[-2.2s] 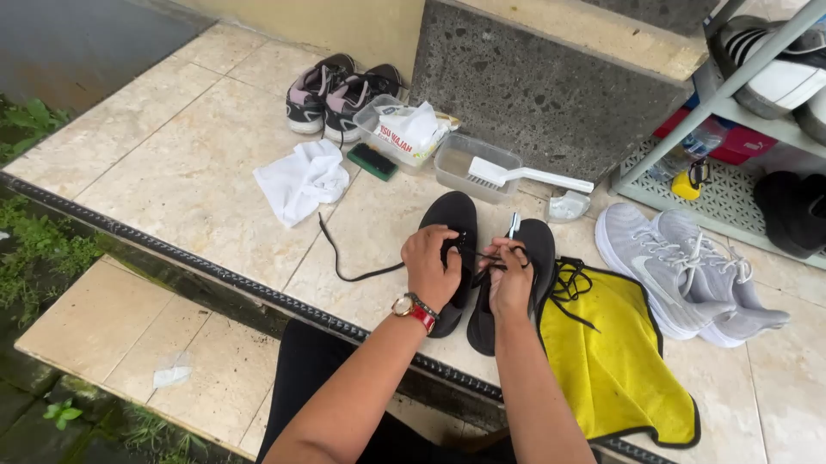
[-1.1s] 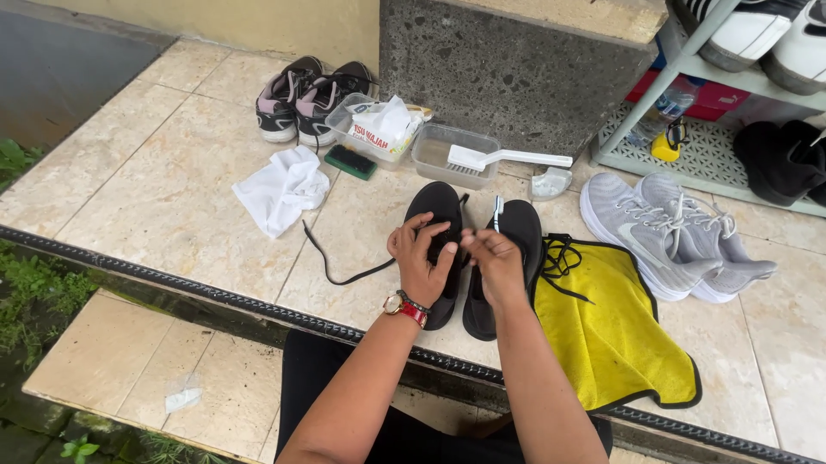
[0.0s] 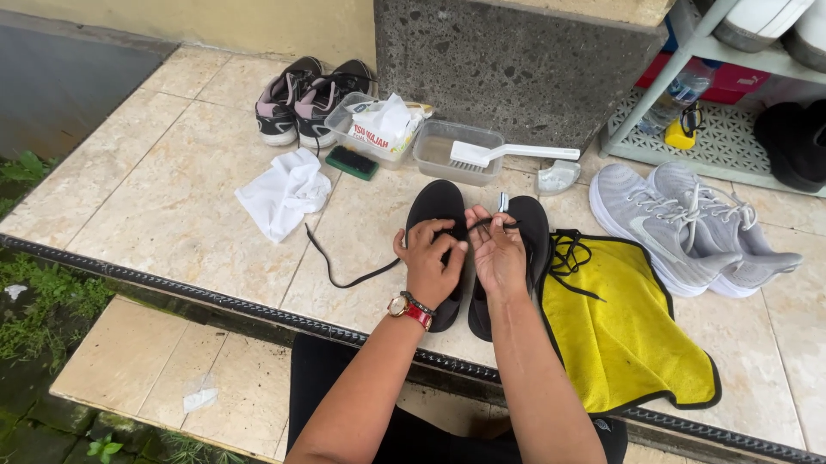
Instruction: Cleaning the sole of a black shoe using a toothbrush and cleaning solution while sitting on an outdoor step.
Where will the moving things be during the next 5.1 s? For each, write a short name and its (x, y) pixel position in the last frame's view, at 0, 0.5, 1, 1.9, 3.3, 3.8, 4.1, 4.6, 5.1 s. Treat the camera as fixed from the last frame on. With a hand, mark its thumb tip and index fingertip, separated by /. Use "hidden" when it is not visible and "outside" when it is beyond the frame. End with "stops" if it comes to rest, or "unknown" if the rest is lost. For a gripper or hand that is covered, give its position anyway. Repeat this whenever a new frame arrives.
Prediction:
black canvas shoe with lace: (435, 238) (439, 247) (439, 256) stops
left hand: (465, 241)/(456, 253) (436, 252)/(429, 235) (425, 238)/(422, 233) (418, 238)/(424, 230) (332, 249)/(333, 247) (370, 243)/(353, 223) (409, 240)/(411, 239) (380, 249)/(388, 251) (406, 248)/(388, 228)
right hand: (497, 217)/(494, 216) (470, 227)/(474, 225) (443, 239)/(446, 230) (439, 247)/(445, 231) (456, 223)/(451, 233) (462, 238)/(460, 230) (454, 235)/(451, 227) (435, 253)/(448, 225) (447, 236)/(447, 232)

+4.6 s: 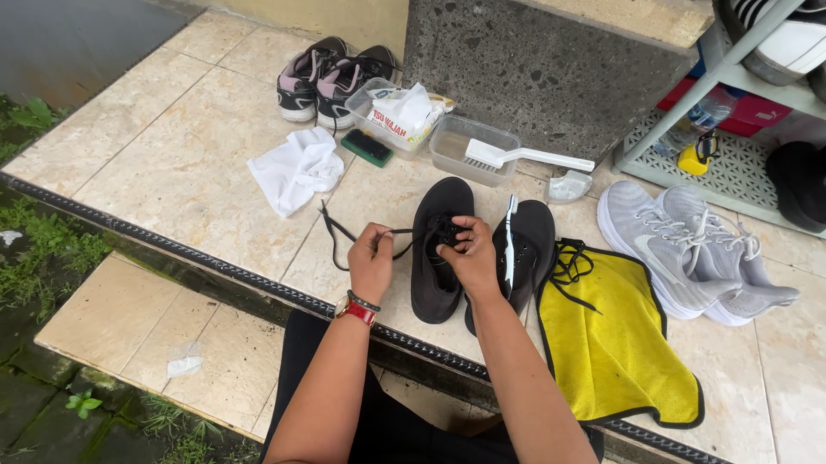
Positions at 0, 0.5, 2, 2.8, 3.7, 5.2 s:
left hand: (386, 236)/(394, 239) (413, 238)/(397, 216) (426, 231)/(422, 224) (387, 197)/(389, 186) (427, 226)/(433, 218) (439, 224)/(437, 226)
right hand: (440, 247)/(456, 220) (454, 231)/(454, 227) (456, 240)/(455, 232) (458, 239)/(456, 230) (445, 238)/(450, 222) (444, 240)/(446, 242)

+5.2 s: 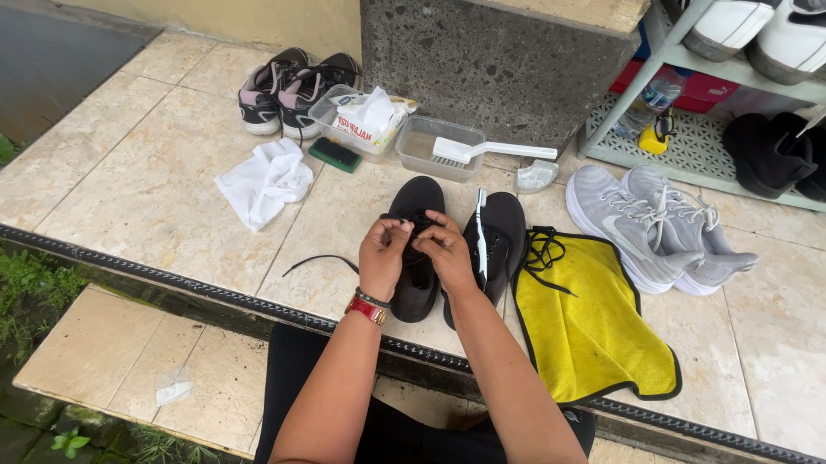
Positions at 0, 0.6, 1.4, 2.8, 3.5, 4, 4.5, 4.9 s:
left hand: (408, 223)/(406, 224) (352, 205)/(349, 188) (412, 229)/(417, 222) (421, 237)/(421, 221) (421, 237)/(418, 221) (421, 238)/(422, 220) (414, 258)/(401, 226) (406, 259)/(394, 236)
right hand: (415, 238)/(417, 240) (419, 240)/(420, 237) (435, 233)/(434, 234) (440, 232)/(434, 228) (472, 229)/(467, 228) (437, 225)/(431, 217) (476, 227)/(472, 228) (434, 233)/(430, 219)

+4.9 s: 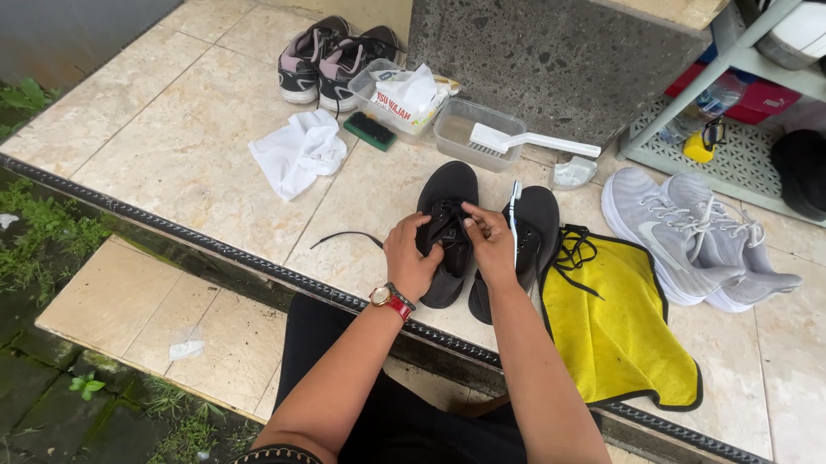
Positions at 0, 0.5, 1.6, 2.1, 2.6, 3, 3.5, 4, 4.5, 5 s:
left hand: (438, 242)/(429, 218) (435, 240)/(426, 218) (439, 238)/(433, 215) (433, 236)/(432, 218) (435, 228)/(435, 212) (424, 224)/(426, 216) (416, 219)/(417, 216) (441, 233)/(446, 220) (454, 219)/(459, 212) (448, 209)/(449, 204)
right hand: (468, 219)/(466, 205) (494, 219)/(498, 206) (470, 219)/(471, 211) (473, 220)/(473, 216) (475, 220)/(474, 220) (468, 236)/(477, 218) (472, 249)/(477, 231) stops

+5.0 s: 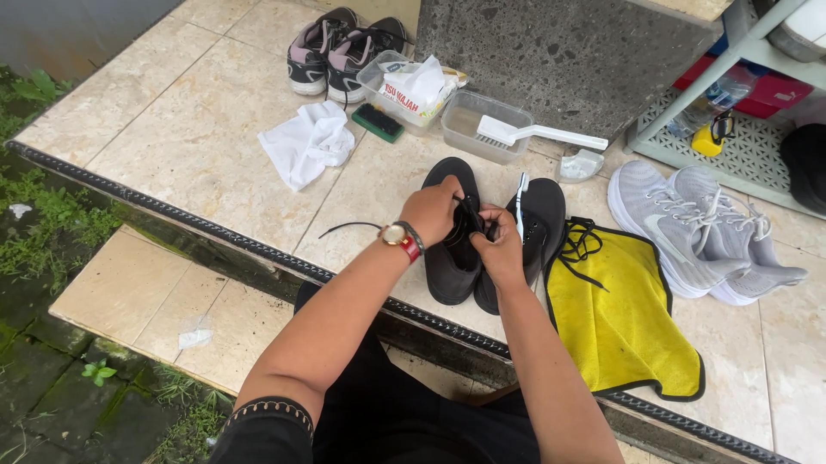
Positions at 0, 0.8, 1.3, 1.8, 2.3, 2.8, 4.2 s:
black canvas shoe with lace: (452, 232) (429, 203) (429, 197) (421, 200) stops
black canvas shoe without lace: (528, 244) (528, 244) (528, 244) (528, 244) (528, 244) (525, 240) (506, 232)
toothbrush: (520, 215) (520, 215) (520, 215) (520, 215) (537, 217) (591, 230) (532, 220)
left hand: (454, 201)/(455, 196) (431, 179)/(439, 174) (444, 238)/(432, 201) (451, 238)/(452, 216) (448, 263)/(455, 258) (514, 300)/(495, 277) (487, 245)/(490, 220)
right hand: (475, 238)/(480, 217) (488, 213)/(476, 215) (485, 216)/(483, 214) (519, 237)/(540, 225) (530, 239)/(543, 226) (583, 251)/(585, 234) (549, 244)/(545, 230)

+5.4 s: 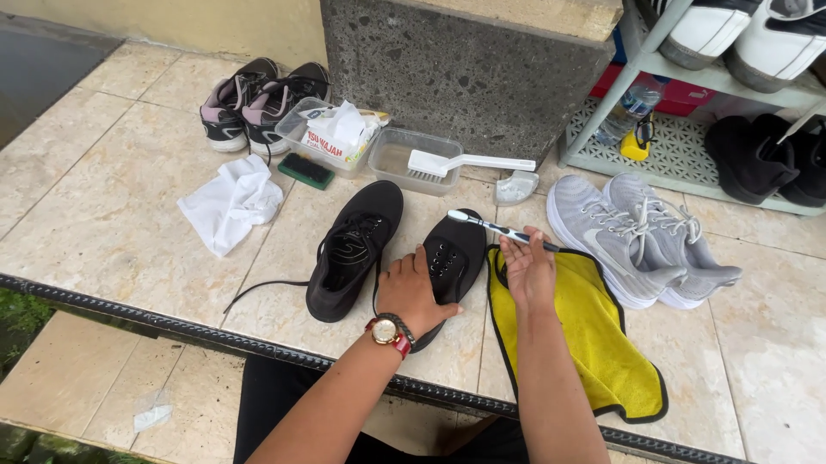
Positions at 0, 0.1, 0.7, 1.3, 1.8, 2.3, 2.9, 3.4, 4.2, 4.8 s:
toothbrush: (503, 231) (501, 234) (518, 231) (515, 232) (519, 231) (505, 238) (513, 241) (535, 236) (523, 238) (536, 237)
left hand: (459, 309)/(419, 249) (453, 306)/(424, 250) (454, 305)/(439, 263) (450, 277)/(426, 251) (424, 263)/(420, 253) (423, 262)/(420, 251) (429, 268)/(441, 254) (431, 277)/(438, 267) stops
right hand: (540, 233)/(527, 233) (537, 235)/(527, 236) (536, 235)/(537, 236) (534, 234)/(536, 237) (539, 235)/(543, 237) (523, 239)/(526, 242) (544, 238)/(536, 240) (566, 237)/(563, 240) (552, 240)/(550, 241) (569, 239)/(567, 241)

